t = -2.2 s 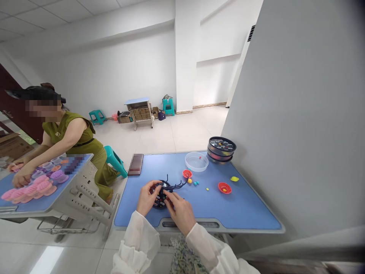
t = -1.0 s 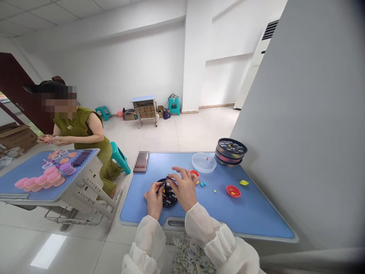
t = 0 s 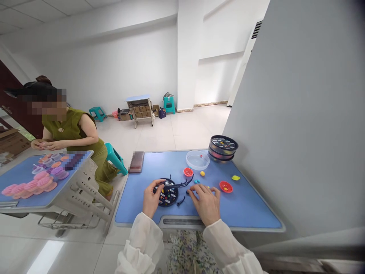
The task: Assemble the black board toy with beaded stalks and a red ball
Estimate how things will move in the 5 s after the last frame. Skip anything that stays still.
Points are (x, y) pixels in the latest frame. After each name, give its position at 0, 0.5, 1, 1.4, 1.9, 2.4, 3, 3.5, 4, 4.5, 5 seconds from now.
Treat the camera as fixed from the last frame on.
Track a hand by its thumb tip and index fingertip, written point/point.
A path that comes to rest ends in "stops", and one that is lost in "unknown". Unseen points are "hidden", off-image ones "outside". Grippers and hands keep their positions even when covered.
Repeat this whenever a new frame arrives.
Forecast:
yellow-orange ball: (202, 174) (202, 174) (203, 167) (203, 164) (203, 162) (203, 165) (200, 156) stops
small blue bead: (196, 182) (196, 182) (196, 182) (196, 182) (196, 182) (196, 182) (196, 182) (198, 184) (200, 178) (202, 170) (206, 160)
left hand: (163, 183)/(164, 181) (165, 182)/(167, 181) (166, 185)/(168, 183) (166, 185)/(169, 184) (166, 184)/(167, 181) (165, 185)/(168, 184) (164, 191)/(169, 183) (170, 194)/(170, 186) (170, 191)/(170, 189) stops
right hand: (190, 186)/(190, 190) (198, 185)/(194, 182) (215, 166)/(210, 163) (216, 164)/(212, 162) (202, 161)/(199, 159) (200, 169)/(196, 170) (206, 188)/(197, 181) (199, 183)/(195, 183) (202, 162)/(198, 162) (204, 183)/(202, 186) (192, 194)/(193, 196)

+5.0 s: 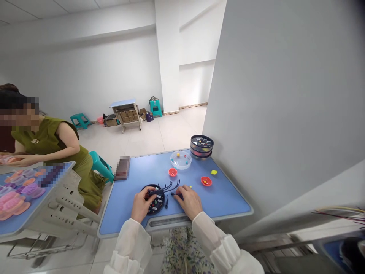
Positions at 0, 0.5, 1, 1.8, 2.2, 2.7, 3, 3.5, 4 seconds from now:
curved black stalk: (176, 195) (165, 212) (147, 190) (153, 186) (153, 186) (153, 187) (155, 189) (155, 191) (159, 190)
curved black stalk: (167, 202) (167, 202) (167, 202) (168, 197) (167, 197) (167, 197) (161, 193) (162, 196) (164, 199)
left hand: (156, 192)/(156, 189) (162, 212)/(167, 207) (145, 191)/(146, 189) (149, 189)/(148, 188) (149, 190)/(148, 189) (151, 191)/(150, 190) (151, 193)/(151, 191) (153, 193)/(151, 185) (160, 190)/(162, 190)
right hand: (176, 193)/(177, 194) (164, 211)/(170, 216) (170, 195)/(169, 195) (168, 194)/(167, 199) (167, 195)/(167, 199) (167, 195)/(167, 200) (162, 192)/(160, 196) (162, 196)/(162, 199) (164, 199)/(164, 202)

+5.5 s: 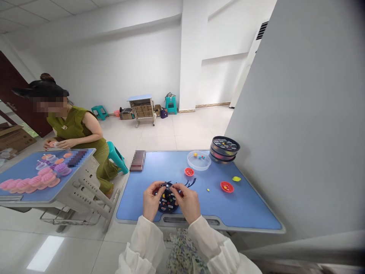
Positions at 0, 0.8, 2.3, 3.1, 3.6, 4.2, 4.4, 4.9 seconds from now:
curved black stalk: (172, 187) (175, 186) (173, 188) (176, 185) (177, 186) (181, 185) stops
left hand: (165, 186)/(164, 183) (166, 186)/(166, 184) (167, 189)/(166, 186) (169, 188)/(170, 186) (169, 187)/(170, 188) (168, 188)/(167, 182) (167, 189)/(166, 179) (172, 191)/(171, 186)
right hand: (172, 186)/(170, 188) (176, 184)/(172, 185) (174, 187)/(171, 185) (176, 185)/(176, 184) (176, 186)/(178, 186) (192, 185)/(190, 184) (216, 186)/(210, 182) (208, 187)/(204, 186)

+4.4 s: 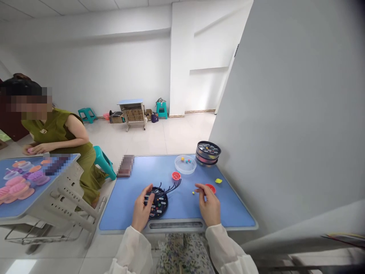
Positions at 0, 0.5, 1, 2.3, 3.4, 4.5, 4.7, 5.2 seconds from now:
left hand: (154, 194)/(153, 184) (158, 196)/(158, 191) (161, 194)/(155, 189) (161, 190)/(158, 189) (162, 193)/(161, 189) (158, 192)/(158, 187) stops
right hand: (199, 189)/(194, 185) (193, 190)/(189, 190) (193, 190)/(190, 190) (194, 191)/(189, 188) (177, 194)/(170, 186) (177, 196)/(169, 188) (177, 196)/(170, 191) (161, 188)/(160, 183)

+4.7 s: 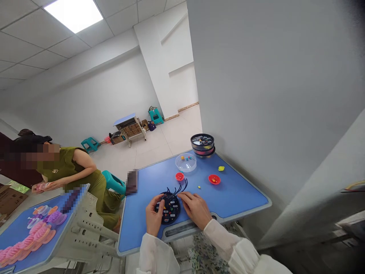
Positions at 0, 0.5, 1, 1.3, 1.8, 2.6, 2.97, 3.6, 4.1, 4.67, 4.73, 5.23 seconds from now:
curved black stalk: (167, 193) (163, 192) (156, 193) (159, 195) (156, 192) (152, 209) (159, 200) (164, 192) (165, 191) (150, 203) (149, 203) (151, 201)
curved black stalk: (174, 193) (169, 195) (167, 195) (168, 194) (168, 196) (175, 197) (173, 198) (172, 197) (173, 197) (175, 198) (177, 197) (177, 201)
left hand: (164, 198)/(163, 194) (163, 197)/(162, 195) (157, 198)/(156, 195) (163, 198)/(160, 197) (159, 197)/(156, 196) (157, 207)/(155, 206) (163, 200)/(162, 195) (164, 197)/(164, 194) (164, 196)/(164, 194) (152, 200)/(154, 198) (152, 201)/(154, 200) (152, 205)/(155, 205)
right hand: (183, 197)/(175, 195) (166, 195)/(165, 190) (166, 195)/(169, 188) (169, 195)/(171, 189) (167, 198)/(170, 189) (175, 195)/(176, 195) (172, 197)/(171, 194) (170, 201)/(168, 190) (171, 200)/(173, 192) (174, 196)/(176, 195) (175, 196)/(177, 195) (180, 200)/(182, 197)

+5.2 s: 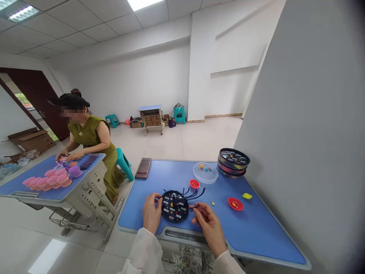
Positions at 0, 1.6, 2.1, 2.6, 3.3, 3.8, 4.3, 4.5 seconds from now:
curved black stalk: (163, 194) hidden hidden (162, 197) (174, 190) (178, 193) (167, 191) (168, 190)
curved black stalk: (193, 208) (191, 212) (198, 210) (210, 210) (200, 207) stops
right hand: (194, 207)/(194, 205) (191, 212)/(191, 210) (198, 211)/(197, 208) (208, 209)/(207, 208) (200, 207)/(200, 203) (201, 209)/(201, 204) (203, 206)/(205, 200) (203, 206)/(205, 200)

